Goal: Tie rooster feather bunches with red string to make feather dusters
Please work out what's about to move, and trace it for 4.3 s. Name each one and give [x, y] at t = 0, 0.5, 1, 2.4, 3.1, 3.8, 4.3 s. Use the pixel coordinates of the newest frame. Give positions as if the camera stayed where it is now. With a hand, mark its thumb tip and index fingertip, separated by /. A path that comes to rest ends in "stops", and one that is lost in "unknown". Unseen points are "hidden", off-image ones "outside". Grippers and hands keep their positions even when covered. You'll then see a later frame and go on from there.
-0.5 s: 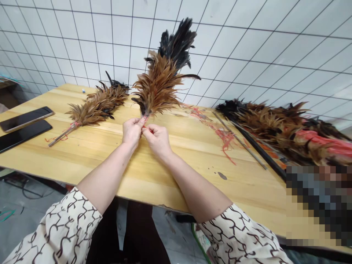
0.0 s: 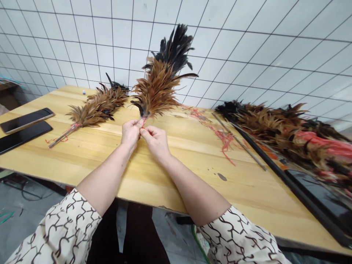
brown and black feather duster: [158, 82] [153, 85] [147, 87] [151, 76] [133, 84] [130, 90] [139, 103]
red binding string: [142, 125] [142, 127] [136, 127] [147, 133] [139, 140] [138, 141] [133, 140]
left hand: [143, 120]/[142, 124] [142, 119]/[140, 123] [140, 117]/[136, 123] [147, 119]/[139, 118] [138, 105]/[135, 113] [141, 108]/[136, 115] [141, 117]/[135, 120]
right hand: [141, 128]/[143, 138] [143, 125]/[143, 133] [140, 129]/[142, 139] [133, 136]/[140, 137] [126, 149]/[133, 149] [126, 146]/[136, 147] [127, 141]/[135, 144]

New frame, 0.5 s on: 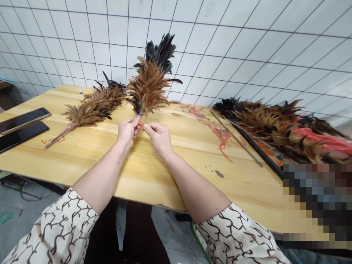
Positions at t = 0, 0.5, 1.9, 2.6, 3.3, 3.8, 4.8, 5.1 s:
brown and black feather duster: [150, 83] [144, 85] [148, 74] [130, 82] [127, 89] [136, 101] [110, 113] [110, 113]
red binding string: [140, 125] [134, 125] [145, 132] [137, 138] [136, 140] [131, 139] [87, 138] [87, 138]
left hand: [139, 117]/[137, 122] [137, 116]/[134, 122] [144, 117]/[137, 117] [135, 104]/[132, 112] [138, 106]/[133, 114] [139, 115]/[132, 119] [118, 126]/[121, 117] [144, 125]/[145, 129]
right hand: [141, 124]/[141, 132] [137, 128]/[139, 137] [130, 135]/[137, 136] [124, 148]/[130, 148] [124, 145]/[134, 146] [125, 140]/[132, 143] [130, 138]/[134, 143] [135, 141]/[134, 142]

